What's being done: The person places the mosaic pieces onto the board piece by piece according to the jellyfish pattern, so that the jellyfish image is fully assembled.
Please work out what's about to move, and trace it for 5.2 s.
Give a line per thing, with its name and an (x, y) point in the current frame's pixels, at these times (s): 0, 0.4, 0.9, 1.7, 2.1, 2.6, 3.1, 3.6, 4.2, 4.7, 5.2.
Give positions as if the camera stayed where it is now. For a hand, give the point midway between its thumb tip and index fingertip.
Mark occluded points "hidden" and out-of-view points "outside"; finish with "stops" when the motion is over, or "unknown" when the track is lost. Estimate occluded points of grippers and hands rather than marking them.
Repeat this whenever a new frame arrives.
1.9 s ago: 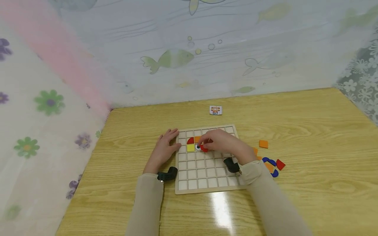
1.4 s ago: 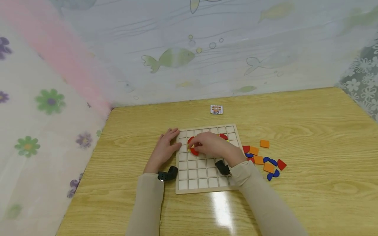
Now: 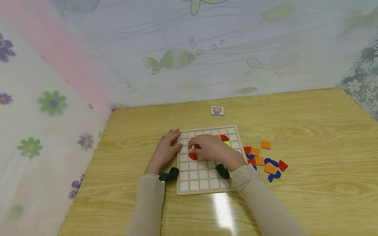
orange square tile: (266, 145) (266, 145) (266, 145) hidden hidden (266, 144) (265, 142) (257, 143) (238, 144) (220, 146) (205, 153)
right hand: (189, 151) (190, 152) (205, 152) (243, 144) (256, 141) (262, 144) (261, 142) (252, 142) (234, 142) (216, 144) (203, 150)

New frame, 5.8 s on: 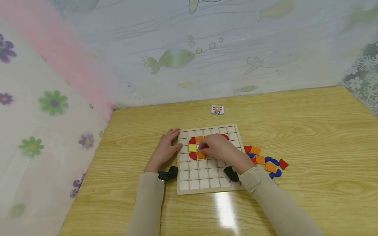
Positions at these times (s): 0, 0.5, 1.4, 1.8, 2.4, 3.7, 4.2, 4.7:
orange square tile: (256, 150) (256, 150) (256, 150) (256, 150) (256, 150) (255, 142) (245, 141) (231, 145)
right hand: (199, 151) (199, 153) (217, 148) (233, 144) (249, 143) (250, 141) (240, 139) (227, 144)

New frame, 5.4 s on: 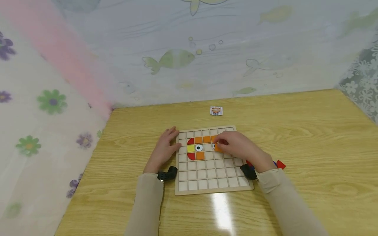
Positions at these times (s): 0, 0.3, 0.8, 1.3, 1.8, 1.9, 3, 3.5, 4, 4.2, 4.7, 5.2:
orange square tile: (218, 147) (212, 151) (210, 154) stops
orange square tile: (259, 162) (259, 162) (259, 162) (259, 162) (259, 162) (259, 162) (258, 154) (257, 152) (246, 150) (240, 149) (227, 151) (220, 152)
right hand: (214, 145) (209, 148) (207, 151) (209, 150) (229, 148) (233, 149) (252, 154) (252, 152) (240, 148) (234, 147) (223, 148) (217, 150)

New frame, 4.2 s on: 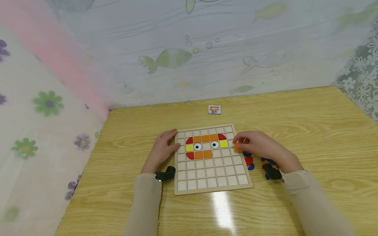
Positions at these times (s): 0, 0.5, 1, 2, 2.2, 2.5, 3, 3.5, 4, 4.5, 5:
orange square tile: (238, 147) (225, 150) (218, 151) stops
right hand: (233, 145) (222, 147) (216, 148) (215, 147) (220, 143) (232, 141) (244, 145) (242, 147) (242, 144) stops

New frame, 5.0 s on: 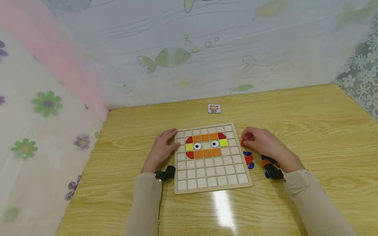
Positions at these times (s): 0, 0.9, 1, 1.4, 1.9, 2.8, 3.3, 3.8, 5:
red quarter-circle tile: (243, 143) (228, 148) (227, 149) (225, 151) stops
right hand: (240, 141) (226, 146) (226, 146) (224, 147) (224, 147) (224, 147) (237, 145) (247, 156) (257, 161)

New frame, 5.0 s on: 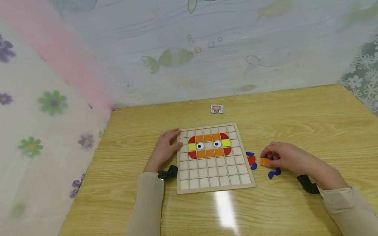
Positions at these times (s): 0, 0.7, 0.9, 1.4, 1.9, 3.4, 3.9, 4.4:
orange square tile: (265, 162) (264, 162) (261, 163) (245, 158) (225, 156) (211, 162) stops
right hand: (261, 162) (259, 161) (255, 159) (241, 155) (222, 154) (209, 159) (215, 155) (236, 151)

